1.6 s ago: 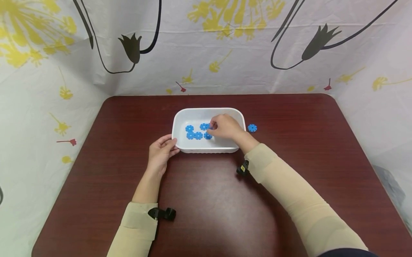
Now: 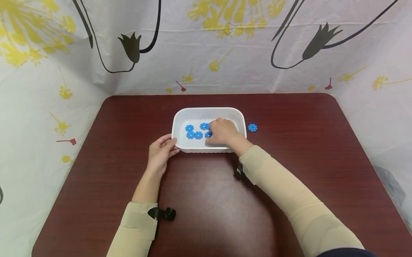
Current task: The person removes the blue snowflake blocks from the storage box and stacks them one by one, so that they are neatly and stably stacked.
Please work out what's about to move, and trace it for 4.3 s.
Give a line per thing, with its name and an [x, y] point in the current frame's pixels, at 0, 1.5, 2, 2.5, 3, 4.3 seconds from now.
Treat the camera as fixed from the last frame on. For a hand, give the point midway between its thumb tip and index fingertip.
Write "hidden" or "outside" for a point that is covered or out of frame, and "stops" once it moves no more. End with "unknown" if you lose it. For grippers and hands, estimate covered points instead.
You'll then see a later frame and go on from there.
blue snowflake block: [209, 134] [202, 146] [202, 145] [209, 137] [210, 135] [219, 124]
right hand: [215, 139] [217, 135] [207, 144] [213, 139] [215, 138] [224, 126]

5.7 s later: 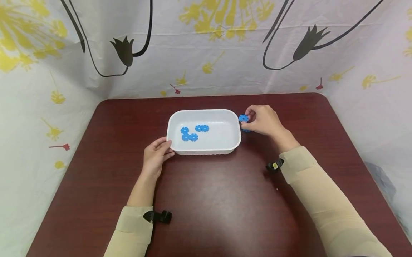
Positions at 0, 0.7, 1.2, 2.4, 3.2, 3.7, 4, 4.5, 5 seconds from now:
blue snowflake block: [244, 119] [250, 123] [248, 126] stops
right hand: [248, 120] [254, 124] [253, 127] [251, 119] [233, 111] [220, 114] [216, 116] [210, 124] [207, 128]

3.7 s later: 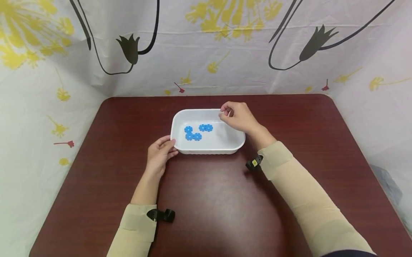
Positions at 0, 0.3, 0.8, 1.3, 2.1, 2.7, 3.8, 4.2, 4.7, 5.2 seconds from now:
blue snowflake block: [209, 128] [209, 128] [209, 128] [209, 127] [210, 130] [211, 132] [212, 127] [216, 123] [224, 120] [236, 117]
right hand: [225, 113] [220, 116] [214, 123] [211, 127] [214, 132] [215, 133] [218, 129] [222, 125] [230, 122] [242, 119]

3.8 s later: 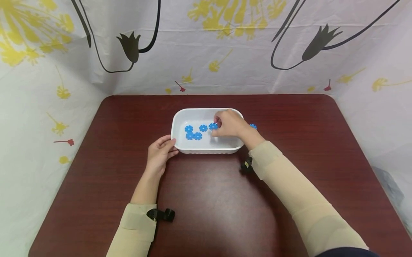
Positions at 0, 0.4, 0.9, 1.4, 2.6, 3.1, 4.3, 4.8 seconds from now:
blue snowflake block: [213, 126] [217, 123] [225, 120] [237, 117] [254, 119] [254, 121] [253, 127] [252, 127]
right hand: [218, 128] [223, 125] [231, 122] [243, 119] [259, 120] [259, 123] [258, 128] [258, 129]

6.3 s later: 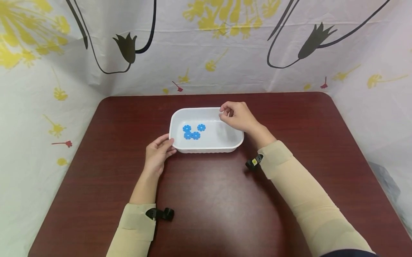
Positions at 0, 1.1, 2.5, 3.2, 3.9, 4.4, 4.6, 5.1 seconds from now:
blue snowflake block: [196, 135] [196, 135] [196, 134] [200, 134] [207, 129] [216, 127] [219, 126] [225, 122]
right hand: [225, 114] [205, 126] [201, 136] [205, 137] [211, 131] [221, 128] [223, 128] [230, 125]

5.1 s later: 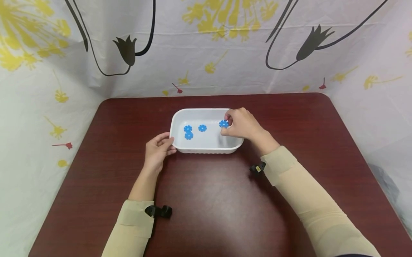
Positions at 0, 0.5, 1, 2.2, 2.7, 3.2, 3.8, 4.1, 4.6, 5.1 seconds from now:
blue snowflake block: [224, 124] [235, 119] [243, 117] [252, 124] [250, 125] [249, 126] [249, 128] [249, 128] [249, 128] hidden
right hand: [229, 126] [238, 121] [247, 120] [256, 126] [254, 127] [254, 128] [254, 121] [251, 114] [238, 111] [225, 114]

